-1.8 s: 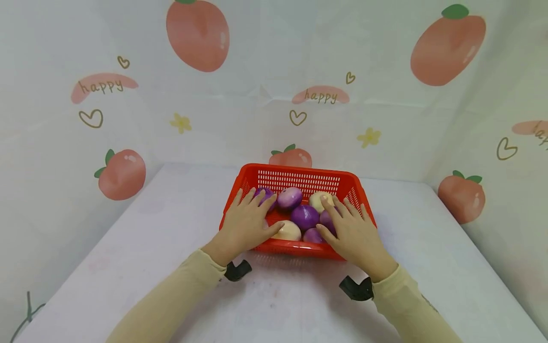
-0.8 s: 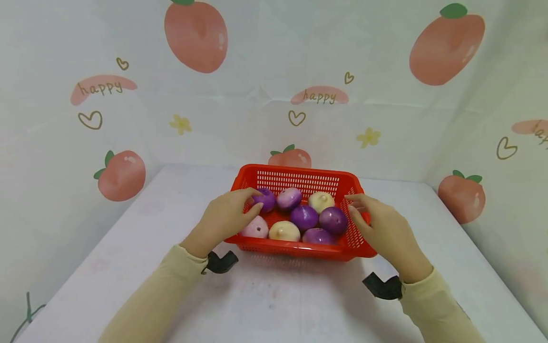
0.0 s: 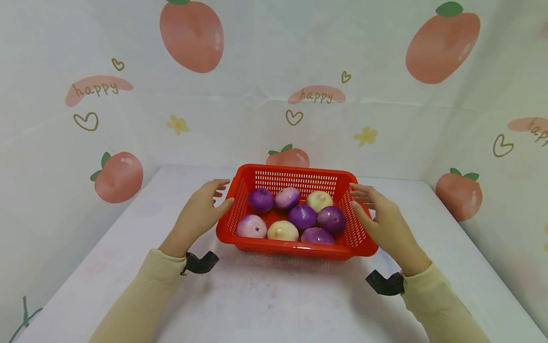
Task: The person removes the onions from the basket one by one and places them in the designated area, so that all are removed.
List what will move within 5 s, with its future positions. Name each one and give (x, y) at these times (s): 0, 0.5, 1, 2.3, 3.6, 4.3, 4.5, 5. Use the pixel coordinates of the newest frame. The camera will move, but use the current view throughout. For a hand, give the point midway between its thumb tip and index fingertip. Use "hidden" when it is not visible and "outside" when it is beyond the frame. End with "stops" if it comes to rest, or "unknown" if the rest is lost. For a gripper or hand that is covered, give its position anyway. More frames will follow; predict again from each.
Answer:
purple and cream onion: (318, 237) (318, 237) (318, 237) (318, 237) (315, 235) (317, 232) (323, 226) (345, 199)
left hand: (227, 192) (224, 195) (227, 198) stops
right hand: (351, 197) (336, 198) (323, 211) (314, 234) (314, 238) (316, 233) (322, 224) (348, 197)

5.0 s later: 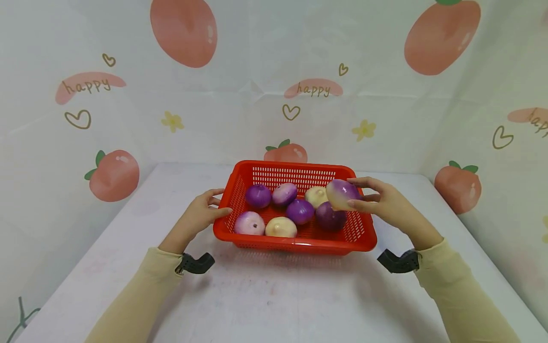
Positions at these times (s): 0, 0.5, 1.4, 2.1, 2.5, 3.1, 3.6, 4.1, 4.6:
purple and cream onion: (342, 195) (363, 184) (384, 188) (379, 199) (375, 198) (375, 200) stops
right hand: (347, 193) (370, 179) (390, 180) (379, 197) (376, 196) (378, 198) (383, 202) stops

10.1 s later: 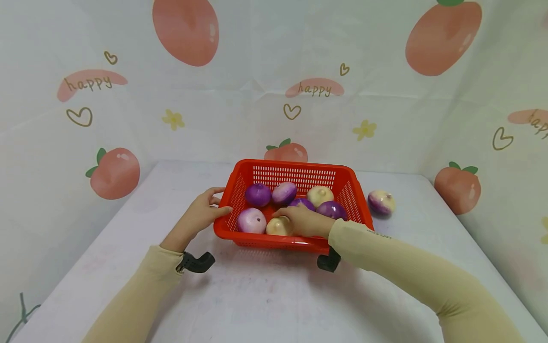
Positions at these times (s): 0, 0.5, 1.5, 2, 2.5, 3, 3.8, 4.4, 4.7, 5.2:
cream onion with purple underside: (281, 228) (281, 221) (358, 164) (403, 166) (418, 187) (414, 198) (411, 201) stops
right hand: (272, 227) (276, 220) (359, 160) (406, 163) (421, 184) (416, 194) stops

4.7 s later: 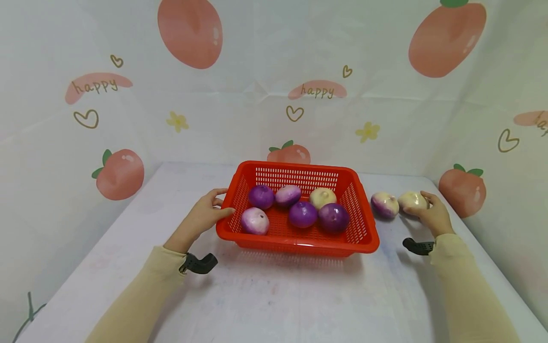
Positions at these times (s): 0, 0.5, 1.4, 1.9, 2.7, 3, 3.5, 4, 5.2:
dark purple onion: (333, 218) (333, 218) (333, 218) (333, 218) (333, 218) (333, 218) (330, 223) (325, 228) (366, 187)
right hand: (415, 199) (416, 199) (426, 190) (397, 159) (331, 198) (326, 205) (323, 216) (318, 230) (366, 183)

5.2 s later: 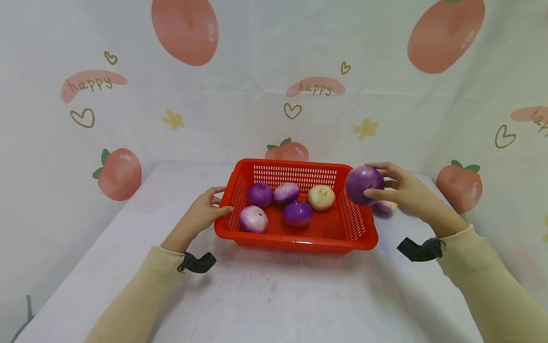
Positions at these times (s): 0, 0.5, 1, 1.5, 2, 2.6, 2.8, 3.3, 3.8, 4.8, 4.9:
dark purple onion: (365, 185) (404, 189) (399, 216) (387, 225) (383, 223) stops
right hand: (365, 180) (408, 181) (400, 209) (386, 219) (379, 216) (378, 216) (378, 217) (386, 212) (394, 193) (308, 189) (302, 192)

